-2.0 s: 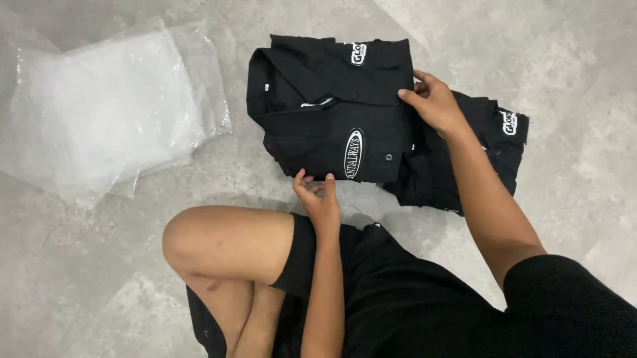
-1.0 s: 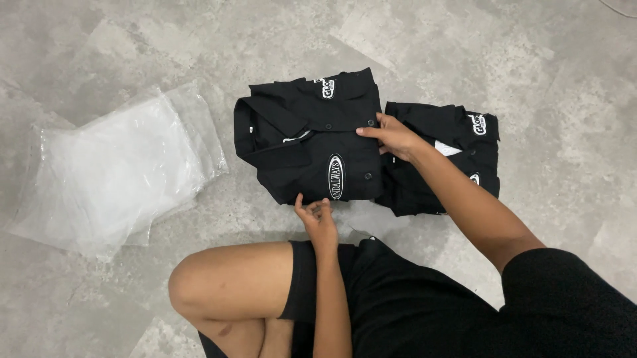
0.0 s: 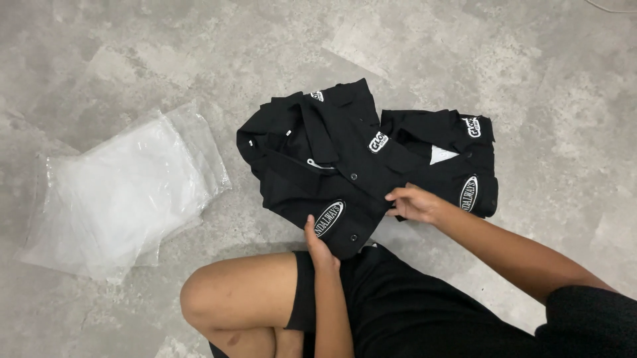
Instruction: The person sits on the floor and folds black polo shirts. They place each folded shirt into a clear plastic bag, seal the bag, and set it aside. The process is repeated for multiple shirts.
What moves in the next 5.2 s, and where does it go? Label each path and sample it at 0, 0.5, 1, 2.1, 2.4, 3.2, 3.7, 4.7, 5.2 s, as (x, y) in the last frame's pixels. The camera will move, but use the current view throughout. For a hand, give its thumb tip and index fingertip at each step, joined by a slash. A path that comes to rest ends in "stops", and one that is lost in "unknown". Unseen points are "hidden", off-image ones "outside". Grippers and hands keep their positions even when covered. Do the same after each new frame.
folded black collared shirt with white logos: (338, 181) (356, 193) (366, 201) outside outside outside stops
left hand: (310, 213)/(322, 214) (336, 220)/(321, 211) (334, 218)/(317, 212) outside outside outside outside unknown
right hand: (385, 197)/(378, 194) (413, 131)/(392, 138) (391, 168)/(382, 147) outside (191, 331)/(186, 311) (177, 345)/(161, 338) (179, 241)/(169, 244) (254, 241)/(250, 239) (195, 219)/(190, 218)

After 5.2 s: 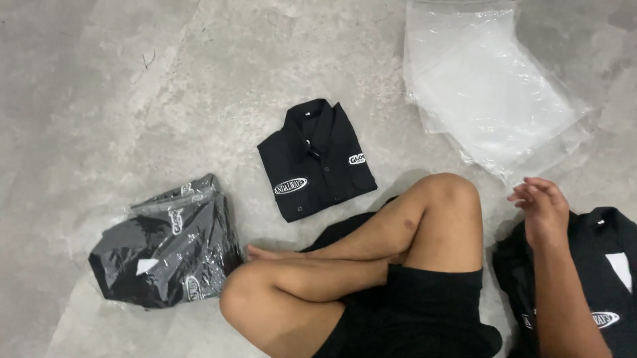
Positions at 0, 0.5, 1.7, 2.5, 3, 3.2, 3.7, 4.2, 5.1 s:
clear plastic bag: hidden hidden hidden (492, 93) (545, 112) (512, 157) (380, 177) (312, 128) (291, 167)
right hand: (523, 187)/(521, 181) (369, 168)/(370, 154) (489, 173)/(498, 165) (472, 210)/(487, 194) (549, 153)/(600, 126) (498, 145)/(521, 98) (470, 152)/(459, 155) (400, 181)/(395, 178) (341, 146)/(336, 152)

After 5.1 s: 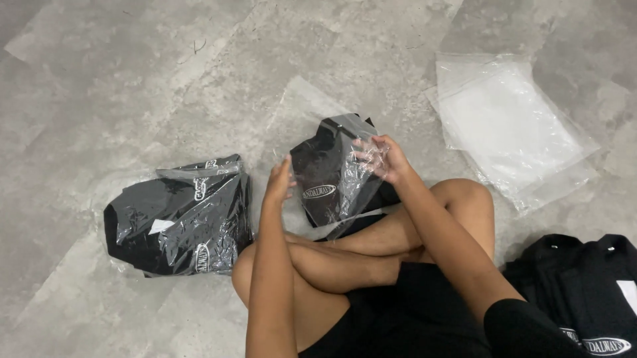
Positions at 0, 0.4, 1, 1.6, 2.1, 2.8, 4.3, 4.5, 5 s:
folded black collared shirt with white logos: (340, 171) (340, 171) (345, 174) (388, 141) (396, 156) stops
clear plastic bag: (323, 149) (313, 156) (288, 154) (290, 149) (285, 148) (312, 143) (318, 170) (312, 167) (313, 162)
left hand: (288, 156)/(277, 165) (329, 181)/(311, 162) (314, 180)/(295, 166) (319, 192)/(300, 170) (319, 191)/(300, 172) (326, 172)/(313, 164) (295, 170)/(262, 160) (330, 188)/(316, 156) (308, 159)/(301, 144)
right hand: (374, 136)/(368, 141) (395, 130)/(381, 138) (371, 159)/(374, 161) (377, 165)/(379, 147) (375, 180)/(385, 165) (373, 114)/(375, 112) (336, 192)/(335, 176) (366, 166)/(370, 147) (360, 150)/(354, 138)

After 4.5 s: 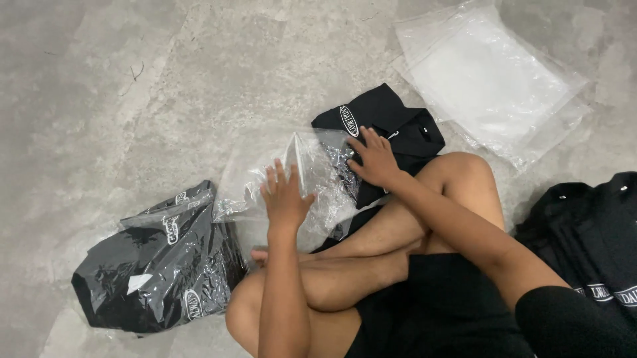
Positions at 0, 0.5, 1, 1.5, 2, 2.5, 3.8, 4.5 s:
folded black collared shirt with white logos: (378, 139) (378, 139) (378, 139) (378, 139) (376, 148) (378, 157) (374, 165) (386, 149)
clear plastic bag: (289, 181) (289, 175) (304, 169) (305, 166) (300, 164) (271, 156) (267, 167) (273, 167)
left hand: (314, 198)/(291, 166) (283, 171)/(272, 157) (244, 206)/(240, 216) (233, 210)/(222, 217) (294, 188)/(271, 173) (302, 182)/(280, 166) (344, 171)/(342, 177) (346, 190)/(328, 174)
right hand: (348, 163)/(348, 141) (338, 148)/(329, 136) (348, 167)/(340, 149) (353, 162)/(349, 142) (367, 116)/(351, 101) (370, 122)/(370, 106) (371, 185)/(370, 159) (379, 157)/(381, 135)

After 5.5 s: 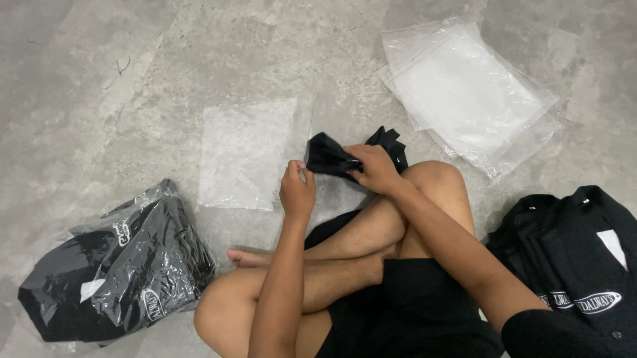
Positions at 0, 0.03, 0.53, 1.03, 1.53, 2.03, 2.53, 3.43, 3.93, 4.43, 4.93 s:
folded black collared shirt with white logos: (353, 159) (354, 160) (353, 157) (346, 154) (342, 154) (339, 147) (334, 149) (323, 155) (311, 154) (302, 157) (300, 156)
clear plastic bag: (254, 154) (254, 153) (279, 127) (276, 134) (272, 124) (273, 106) (279, 125) (269, 116) (277, 131) (277, 127) (269, 133)
left hand: (304, 173)/(303, 170) (303, 171)/(303, 169) (313, 167)/(314, 167) (319, 165)/(321, 167) (325, 166)/(327, 169) (330, 167)/(331, 170) (321, 163)/(322, 165) (331, 164)/(331, 168) (299, 161)/(290, 163) (275, 170)/(271, 181) (286, 171)/(280, 178)
right hand: (349, 170)/(341, 150) (348, 173)/(339, 153) (344, 168)/(336, 149) (330, 161)/(324, 143) (331, 157)/(328, 140) (327, 146)/(321, 131) (329, 150)/(325, 130) (315, 152)/(315, 130) (326, 174)/(332, 148) (328, 160)/(348, 146) (324, 162)/(333, 153)

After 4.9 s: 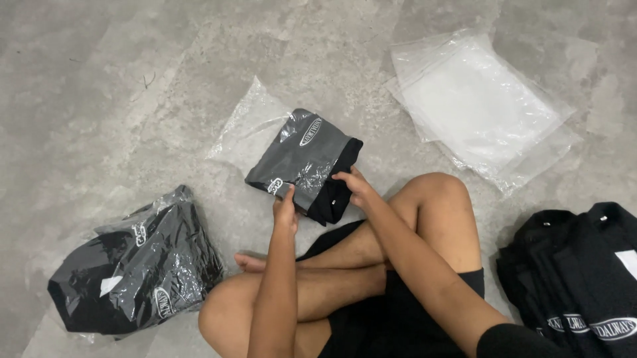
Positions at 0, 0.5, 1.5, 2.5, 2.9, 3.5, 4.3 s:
folded black collared shirt with white logos: (307, 167) (306, 167) (305, 166) (299, 161) (316, 150) (317, 146) (306, 154)
clear plastic bag: (279, 144) (287, 141) (290, 145) (299, 156) (316, 148) (319, 147) (308, 156)
left hand: (292, 181)/(288, 187) (295, 180)/(262, 180) (278, 181)/(279, 191) (345, 188)/(339, 174) (292, 174)/(296, 179) (315, 179)/(312, 185) (348, 194)/(335, 174)
right hand: (330, 173)/(340, 164) (326, 184)/(333, 170) (323, 185)/(324, 181) (318, 177)/(322, 171) (333, 165)/(332, 166) (335, 166)/(333, 164) (333, 177)/(340, 173)

